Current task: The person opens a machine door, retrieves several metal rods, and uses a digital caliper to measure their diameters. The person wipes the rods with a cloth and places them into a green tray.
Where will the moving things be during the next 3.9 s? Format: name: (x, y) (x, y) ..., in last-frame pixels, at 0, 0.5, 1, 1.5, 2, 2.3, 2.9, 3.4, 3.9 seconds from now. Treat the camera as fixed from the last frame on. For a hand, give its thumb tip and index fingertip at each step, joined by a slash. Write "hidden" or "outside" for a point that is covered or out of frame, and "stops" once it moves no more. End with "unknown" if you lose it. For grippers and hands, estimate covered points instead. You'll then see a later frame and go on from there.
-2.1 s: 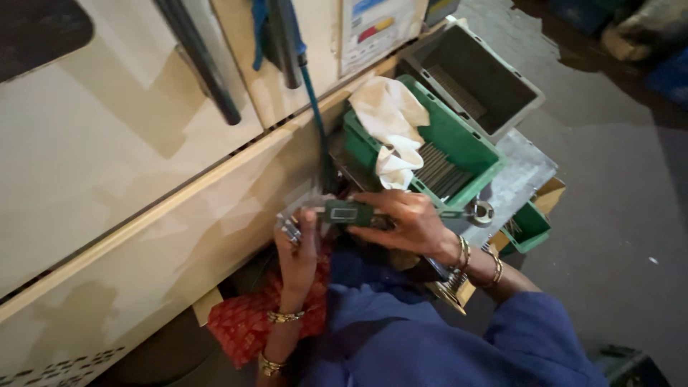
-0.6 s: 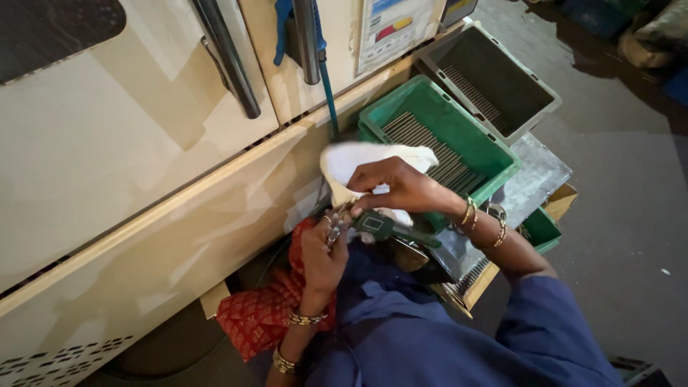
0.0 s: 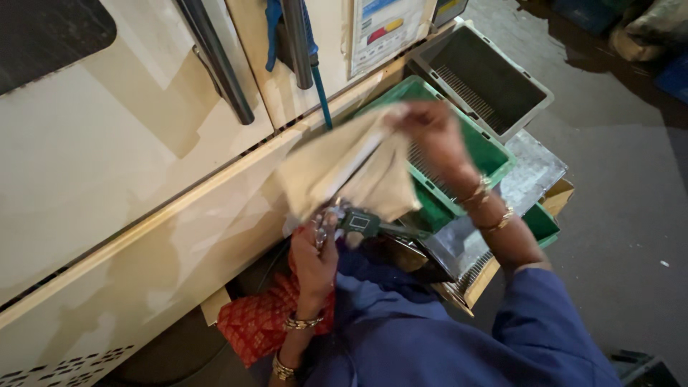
green digital caliper: (372, 225) (379, 206) (370, 212) (352, 195) (344, 213) (338, 209) (358, 199) (366, 206) (369, 231)
stained white cloth: (353, 170) (399, 137) (433, 106) (419, 91) stops
bunch of metal rods: (320, 230) (334, 206) (315, 216) (291, 214) (265, 207) (273, 202) (317, 273) (289, 253) (265, 200)
left hand: (332, 219)/(332, 220) (349, 197)/(342, 216) (330, 204)/(323, 233) (303, 201)/(309, 230) (272, 188)/(296, 178) (273, 185)/(292, 168) (315, 261)/(322, 252) (285, 240)/(296, 225) (259, 183)/(270, 154)
right hand: (398, 116)/(402, 123) (388, 168)/(382, 160) (463, 62)/(480, 72) (347, 220)/(345, 177) (345, 240)/(331, 196) (339, 239)/(319, 191) (348, 218)/(344, 183) (359, 227)/(353, 189) (366, 248)/(355, 213)

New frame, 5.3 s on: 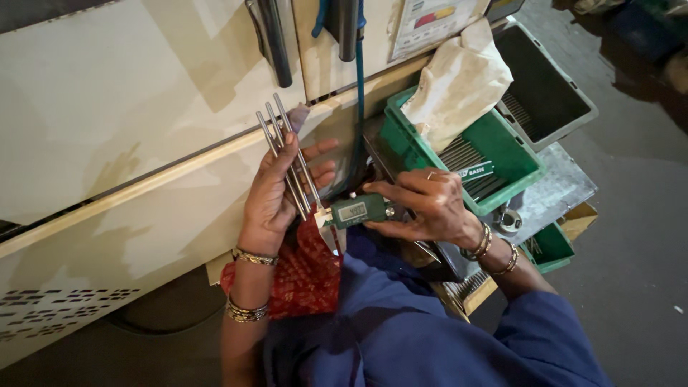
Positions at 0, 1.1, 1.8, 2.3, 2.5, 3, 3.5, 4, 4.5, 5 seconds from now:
green digital caliper: (381, 205) (376, 203) (357, 205) (367, 204) (360, 204) (359, 199) stops
bunch of metal rods: (289, 157) (285, 157) (280, 162) (256, 156) (261, 155) (268, 157) stops
left hand: (287, 139)/(301, 113) (285, 136)/(296, 111) (276, 152)/(279, 130) (247, 136)/(253, 112) (252, 134)/(258, 108) (261, 136)/(264, 108) (264, 135)/(265, 105) stops
right hand: (372, 221)/(370, 188) (369, 221)/(367, 186) (352, 232)/(345, 188) (360, 221)/(354, 184) (357, 222)/(349, 186) (355, 214)/(347, 181) (357, 216)/(348, 182) (360, 221)/(349, 187) (357, 221)/(352, 173) (358, 220)/(351, 181)

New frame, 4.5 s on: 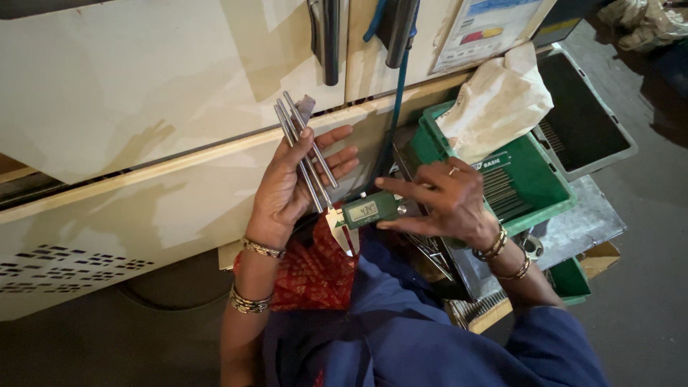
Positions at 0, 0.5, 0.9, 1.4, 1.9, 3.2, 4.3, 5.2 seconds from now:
green digital caliper: (390, 203) (391, 205) (390, 206) (388, 205) (392, 209) (374, 213) (372, 210) (370, 206)
bunch of metal rods: (305, 153) (305, 152) (305, 151) (305, 151) (305, 150) (293, 154) (295, 146) (288, 144)
left hand: (305, 131)/(310, 101) (305, 131)/(312, 102) (305, 131)/(312, 101) (304, 130)/(311, 102) (303, 130)/(312, 103) (288, 131)/(297, 108) (294, 125)/(305, 97) (286, 123)/(295, 93)
right hand: (381, 226)/(384, 178) (382, 225)/(382, 186) (382, 226)/(380, 186) (381, 226)/(380, 186) (384, 227)/(380, 191) (365, 228)/(366, 194) (367, 229)/(363, 194) (360, 228)/(359, 186)

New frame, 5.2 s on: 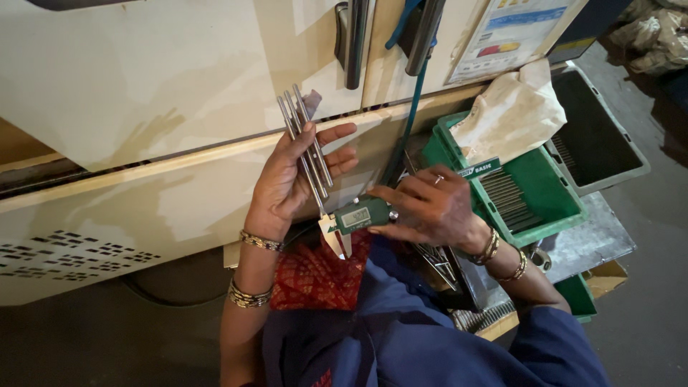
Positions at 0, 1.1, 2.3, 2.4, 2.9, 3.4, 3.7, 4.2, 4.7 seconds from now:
green digital caliper: (383, 210) (382, 212) (386, 211) (386, 210) (384, 210) (414, 218) (501, 188) (494, 207) (515, 192)
bunch of metal rods: (305, 145) (304, 145) (308, 148) (306, 148) (305, 146) (291, 156) (315, 182) (354, 200) (365, 197)
left hand: (306, 125)/(315, 96) (305, 126)/(314, 97) (308, 127)/(319, 101) (307, 126)/(318, 100) (307, 125)/(317, 99) (294, 142)/(295, 114) (315, 168)/(325, 155) (354, 181)/(367, 182) (366, 180)/(379, 181)
right hand: (371, 231)/(374, 189) (376, 234)/(376, 192) (378, 230)/(380, 196) (378, 230)/(380, 195) (378, 230)/(379, 195) (404, 226)/(412, 193) (480, 191)/(501, 176) (483, 216)/(491, 197) (506, 202)/(513, 182)

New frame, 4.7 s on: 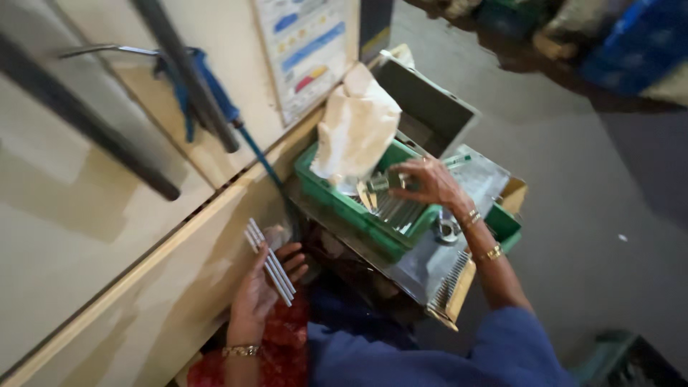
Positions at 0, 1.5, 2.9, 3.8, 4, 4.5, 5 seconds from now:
green digital caliper: (398, 181) (477, 170) (459, 180) (459, 201) stops
bunch of metal rods: (271, 261) (291, 258) (228, 294) (292, 284) (292, 271) (342, 275) (344, 280)
silver micrometer: (446, 228) (446, 228) (446, 228) (449, 224) (448, 229) (433, 239) (353, 258)
left hand: (261, 246)/(277, 237) (289, 242)/(301, 227) (222, 276)/(248, 260) (296, 276)/(316, 269) (298, 273)/(317, 264) (351, 273)/(368, 273) (352, 279)/(347, 296)
right hand: (393, 194)/(390, 175) (458, 173)/(477, 168) (458, 176)/(461, 165) (446, 196)/(451, 201) (447, 200)/(454, 205) (451, 202)/(441, 182) (361, 219)/(342, 190)

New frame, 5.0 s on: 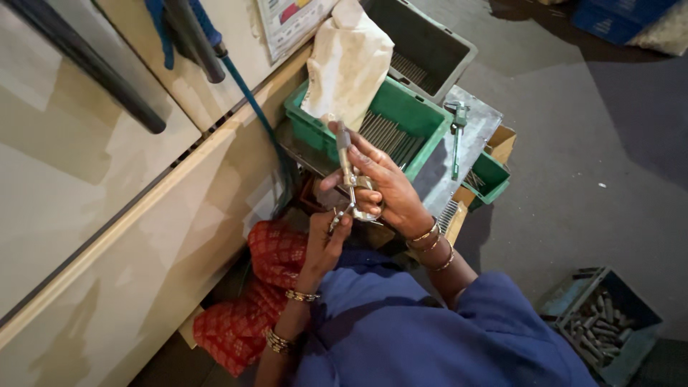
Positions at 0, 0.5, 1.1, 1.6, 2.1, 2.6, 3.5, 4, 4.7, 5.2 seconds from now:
silver micrometer: (350, 178) (348, 176) (347, 178) (339, 179) (341, 177) (338, 176) (332, 179) (331, 182) stops
left hand: (348, 216)/(343, 234) (348, 214)/(351, 217) (345, 214)/(347, 212) (343, 214)/(344, 212) (346, 212)/(349, 208) (346, 210)/(351, 203) (341, 213)/(349, 213) stops
right hand: (356, 149)/(335, 122) (352, 148)/(331, 129) (354, 141)/(330, 127) (345, 148)/(324, 124) (342, 152)/(324, 127) (338, 154)/(323, 125) (333, 155)/(316, 133) (331, 156)/(314, 146) (330, 156)/(314, 148) (332, 158)/(309, 149)

